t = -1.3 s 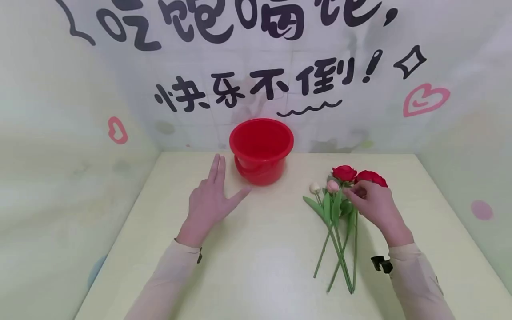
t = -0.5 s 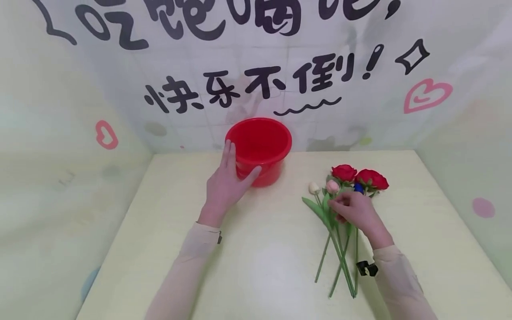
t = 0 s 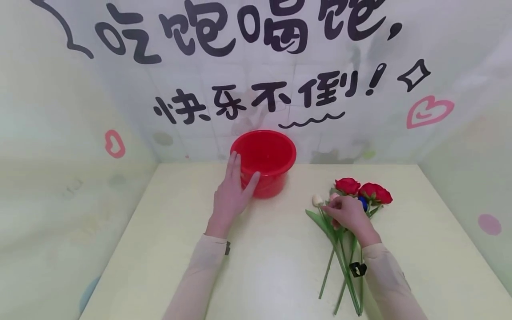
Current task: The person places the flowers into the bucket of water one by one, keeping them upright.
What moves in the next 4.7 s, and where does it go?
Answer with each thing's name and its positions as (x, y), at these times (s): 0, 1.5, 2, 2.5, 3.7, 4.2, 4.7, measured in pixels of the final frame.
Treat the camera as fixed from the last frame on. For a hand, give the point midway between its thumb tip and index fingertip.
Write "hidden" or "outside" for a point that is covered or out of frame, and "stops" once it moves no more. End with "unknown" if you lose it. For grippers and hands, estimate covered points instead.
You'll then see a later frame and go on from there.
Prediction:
white tulip: (331, 237) (325, 234) (324, 227) (324, 219) (329, 198) (331, 193) (329, 184)
right hand: (317, 209) (309, 210) (310, 204) (316, 195) (332, 171) (340, 165) (344, 163)

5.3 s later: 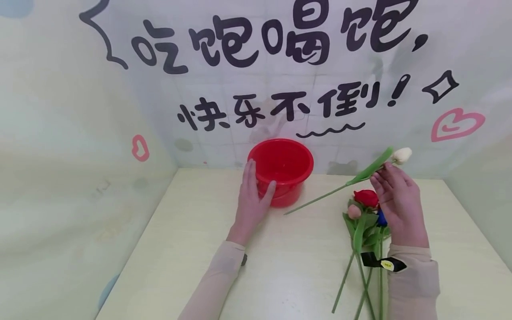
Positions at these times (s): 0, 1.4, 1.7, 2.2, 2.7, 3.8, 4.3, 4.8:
white tulip: (350, 183) (349, 158) (342, 158) (335, 160) (327, 163) (313, 168) (306, 169) (303, 169)
right hand: (376, 164) (379, 150) (373, 150) (364, 150) (354, 152) (333, 155) (324, 156) (320, 158)

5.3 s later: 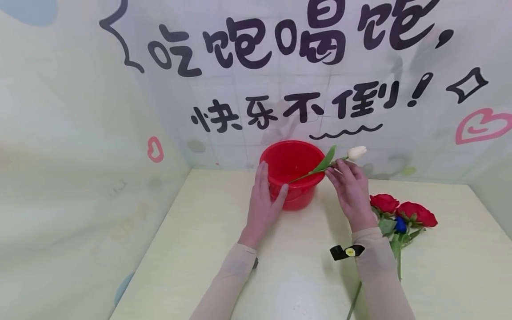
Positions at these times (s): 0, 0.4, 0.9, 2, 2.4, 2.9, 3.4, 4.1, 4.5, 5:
right hand: (331, 160) (329, 162) (329, 162) (334, 175) (337, 184) (350, 194) (364, 216) (365, 223) (362, 227) (361, 227)

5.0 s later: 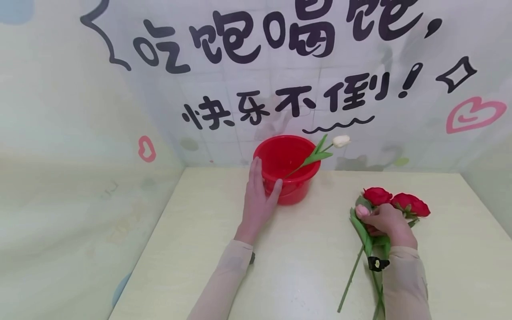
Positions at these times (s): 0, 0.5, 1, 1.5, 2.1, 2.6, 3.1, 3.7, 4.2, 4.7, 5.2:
pink tulip: (367, 244) (366, 243) (366, 243) (367, 242) (369, 238) (368, 235) (366, 230) (360, 221) (360, 212) (362, 193) (374, 174)
right hand: (355, 220) (355, 221) (354, 221) (354, 220) (355, 213) (354, 207) (354, 201) (356, 191) (365, 180) (380, 169) (407, 158)

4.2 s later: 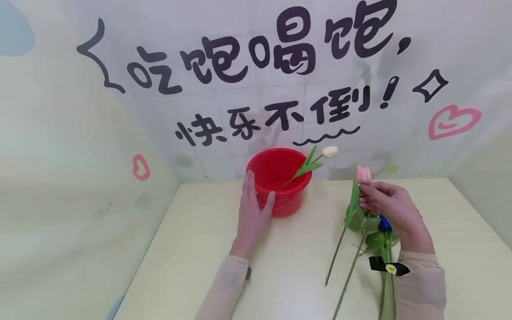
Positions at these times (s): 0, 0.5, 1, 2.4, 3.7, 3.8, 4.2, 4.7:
pink tulip: (349, 218) (349, 199) (360, 181) (347, 170) (323, 175) (321, 176) (316, 177) (310, 178)
right hand: (353, 187) (365, 176) (390, 164) (377, 164) (345, 168) (343, 169) (335, 170) (328, 171)

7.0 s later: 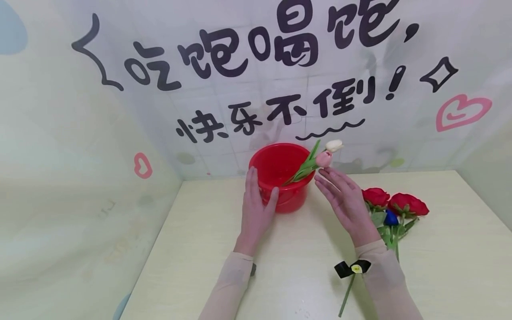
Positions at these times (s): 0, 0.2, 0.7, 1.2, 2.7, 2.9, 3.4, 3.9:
right hand: (322, 170) (321, 171) (321, 179) (322, 186) (364, 207) (364, 208) (360, 212) (361, 213)

